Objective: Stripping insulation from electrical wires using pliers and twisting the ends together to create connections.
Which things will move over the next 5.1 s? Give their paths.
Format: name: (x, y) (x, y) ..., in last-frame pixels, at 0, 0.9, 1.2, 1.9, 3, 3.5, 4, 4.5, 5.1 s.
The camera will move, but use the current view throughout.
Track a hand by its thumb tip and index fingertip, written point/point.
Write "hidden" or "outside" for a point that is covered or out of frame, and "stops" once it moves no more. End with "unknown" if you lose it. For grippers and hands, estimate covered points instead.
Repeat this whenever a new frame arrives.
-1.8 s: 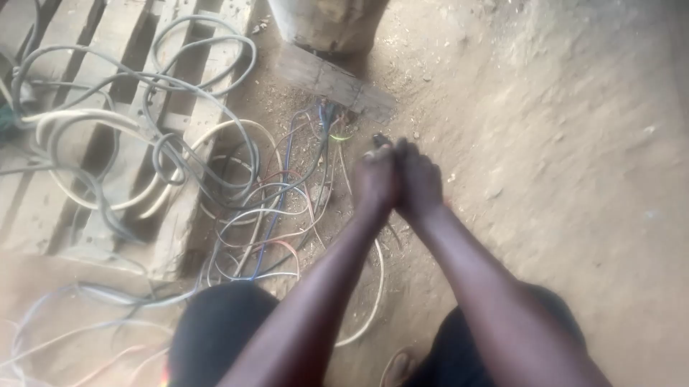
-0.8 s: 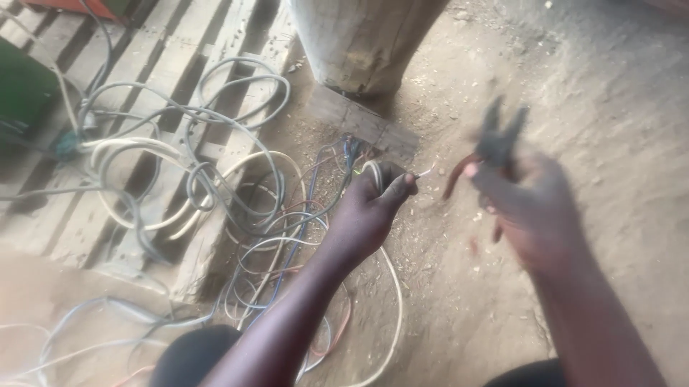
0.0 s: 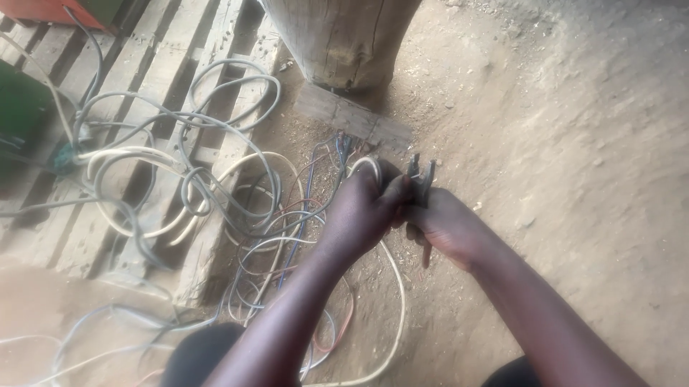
red-handled pliers: (419, 193) (402, 175) (409, 171) (397, 173) (384, 175) (391, 175) (425, 159) (406, 179) (402, 180)
cream multi-core electrical cable: (403, 296) (411, 294) (412, 295) (401, 297) (405, 288) (401, 304) (384, 294) (391, 290) (393, 290)
left hand: (408, 175)/(407, 191) (392, 178)/(399, 187) (396, 174)/(403, 182) (386, 174)/(393, 189) (377, 162)/(384, 180) (441, 193)/(426, 223) (381, 157)/(390, 175) (370, 144)/(379, 166) (402, 164)/(400, 167)
right hand: (393, 209)/(396, 219) (396, 187)/(406, 195) (404, 195)/(405, 190) (395, 193)/(411, 183) (386, 194)/(400, 181) (401, 195)/(417, 188) (416, 187)/(436, 187) (392, 196)/(402, 191) (388, 196)/(393, 199)

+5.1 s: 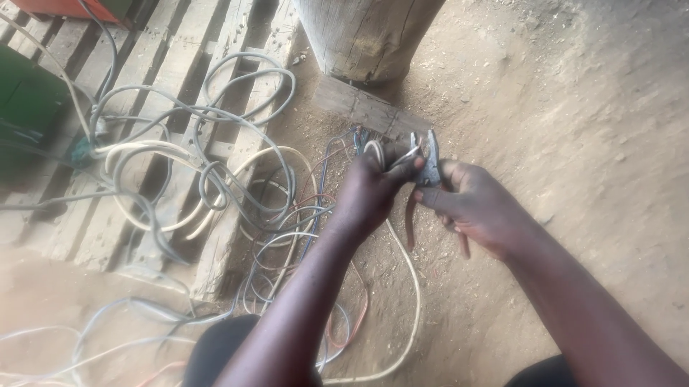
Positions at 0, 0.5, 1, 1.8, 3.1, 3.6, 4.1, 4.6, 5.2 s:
red-handled pliers: (428, 175) (438, 172) (434, 174) (428, 178) (415, 161) (411, 157) (411, 162) (428, 169) (419, 181)
cream multi-core electrical cable: (418, 288) (429, 291) (431, 291) (426, 294) (423, 297) (424, 297) (427, 302) (429, 297) (431, 291)
left hand: (428, 160)/(424, 163) (410, 151)/(400, 157) (411, 155)/(411, 168) (415, 172)/(414, 183) (420, 164)/(423, 184) (421, 163)/(418, 181) (424, 164)/(415, 189) (418, 156)/(431, 169) (415, 162)/(420, 183)
right hand: (414, 192)/(418, 195) (418, 195)/(419, 202) (420, 197)/(418, 198) (426, 199)/(417, 205) (418, 182)/(436, 189) (410, 186)/(425, 182) (432, 188)/(433, 165) (423, 191)/(431, 173) (410, 204)/(404, 206)

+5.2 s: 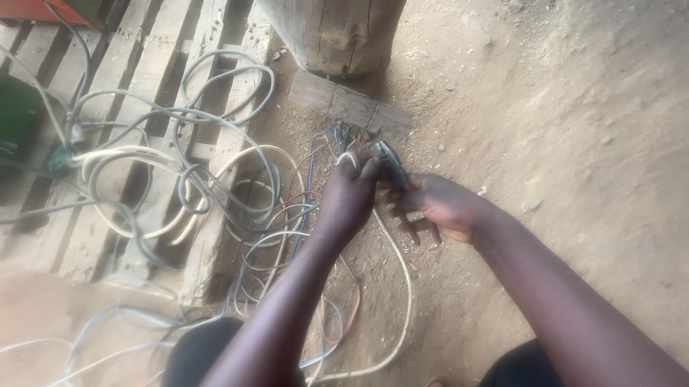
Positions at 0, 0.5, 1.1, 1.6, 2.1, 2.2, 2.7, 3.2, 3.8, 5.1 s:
red-handled pliers: (396, 174) (400, 174) (392, 176) (396, 172) (401, 160) (441, 160) (483, 133) (473, 142) (482, 146) (461, 162)
cream multi-core electrical cable: (410, 285) (412, 286) (408, 276) (404, 278) (404, 293) (391, 328) (406, 299) (408, 284) stops
left hand: (389, 155)/(396, 176) (389, 160)/(395, 179) (383, 163)/(390, 177) (389, 159)/(394, 171) (415, 160)/(407, 189) (441, 166)/(425, 201) (429, 166)/(444, 178) (412, 169)/(424, 179) (397, 165)/(403, 168) (352, 135)/(374, 145)
right hand: (388, 198)/(383, 200) (404, 192)/(399, 191) (389, 189)/(379, 192) (390, 194)/(401, 182) (408, 176)/(428, 168) (445, 181)/(451, 155) (471, 145)/(483, 144) (438, 155)/(443, 165) (451, 142)/(465, 159) (444, 172)/(442, 179)

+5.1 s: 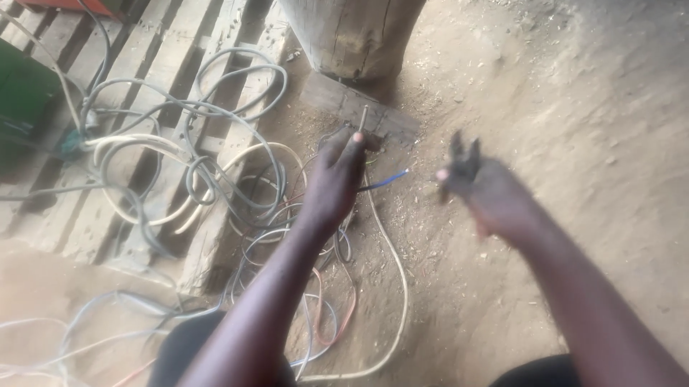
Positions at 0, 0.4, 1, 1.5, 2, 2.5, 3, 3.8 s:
red-handled pliers: (464, 170) (418, 185) (418, 161) (402, 168) (410, 168) (422, 159) (414, 172) (392, 175)
cream multi-core electrical cable: (405, 282) (403, 283) (406, 283) (402, 280) (404, 281) (405, 296) (406, 293) (409, 292)
left hand: (360, 134)/(380, 147) (410, 161)/(413, 160) (380, 148)/(386, 155) (383, 158)/(385, 164) (393, 154)/(395, 165) (406, 175)/(421, 175) (387, 165)/(395, 132) (378, 150)/(403, 176)
right hand: (447, 178)/(444, 185) (423, 206)/(421, 205) (424, 174)/(425, 193) (401, 190)/(408, 208) (408, 185)/(422, 198) (428, 190)/(443, 170) (429, 187)/(437, 173) (402, 189)/(418, 176)

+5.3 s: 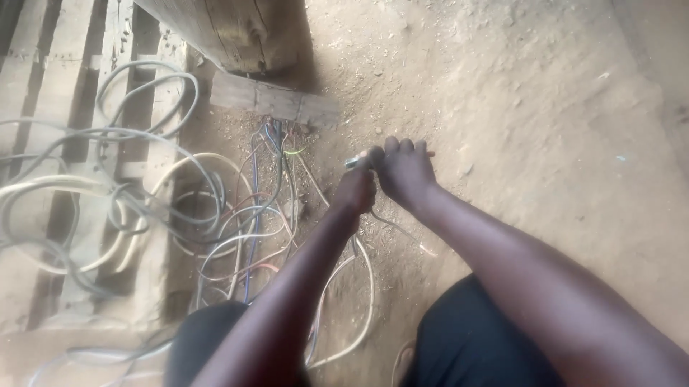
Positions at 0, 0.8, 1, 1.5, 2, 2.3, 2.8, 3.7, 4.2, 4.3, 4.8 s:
red-handled pliers: (367, 160) (409, 132) (415, 124) (404, 111) (358, 168) (350, 171) (336, 175) (336, 158) (349, 151) (350, 174) (343, 175)
cream multi-core electrical cable: (371, 285) (368, 309) (373, 288) (356, 262) (339, 261) (342, 269) (341, 264) (355, 273) (332, 273) (333, 268) (342, 265)
left hand: (374, 152)/(377, 177) (463, 236)/(465, 258) (403, 195)/(409, 209) (329, 158)/(350, 187) (317, 149)/(336, 164) (333, 157)/(346, 181) (315, 165)/(331, 185) (337, 166)/(340, 183) (322, 157)/(343, 173) (327, 154)/(346, 165) (324, 170)/(337, 186)
right hand: (384, 163)/(384, 161) (462, 181)/(467, 161) (421, 136)/(430, 138) (378, 130)/(405, 143) (347, 184)/(350, 193) (345, 189)/(340, 191) (336, 192)/(333, 195) (339, 168)/(353, 170) (334, 176)/(353, 182) (347, 193)/(354, 199) (341, 183)/(342, 204)

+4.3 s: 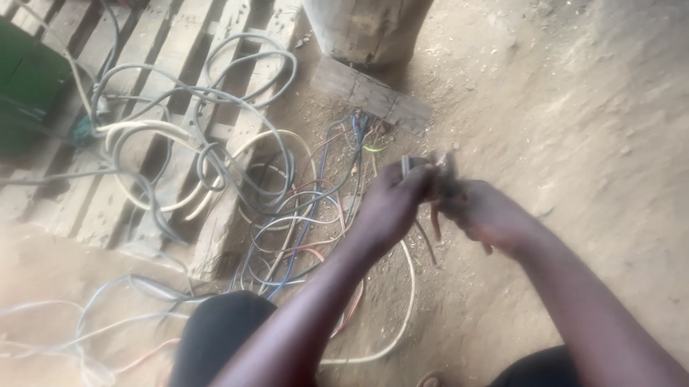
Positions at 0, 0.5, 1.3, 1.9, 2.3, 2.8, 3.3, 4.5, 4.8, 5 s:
red-handled pliers: (445, 188) (438, 187) (429, 181) (431, 176) (421, 172) (420, 201) (410, 150) (441, 144) (437, 145) (443, 141)
cream multi-core electrical cable: (412, 282) (418, 281) (419, 278) (418, 281) (416, 281) (426, 259) (407, 270) (415, 278) (412, 269) (413, 270)
left hand: (439, 164)/(452, 179) (423, 178)/(431, 197) (414, 177)/(428, 199) (417, 177)/(428, 201) (423, 175)/(430, 194) (538, 268)/(508, 264) (417, 161)/(422, 180) (424, 168)/(424, 170) (425, 170)/(417, 173) (424, 172)/(432, 172)
right hand: (437, 208)/(441, 215) (434, 196)/(428, 217) (427, 200)/(427, 198) (427, 202)/(428, 199) (426, 198)/(443, 186) (424, 213)/(433, 203) (422, 195)/(417, 196) (441, 176)/(436, 192) (439, 177)/(436, 184) (442, 173)/(437, 182)

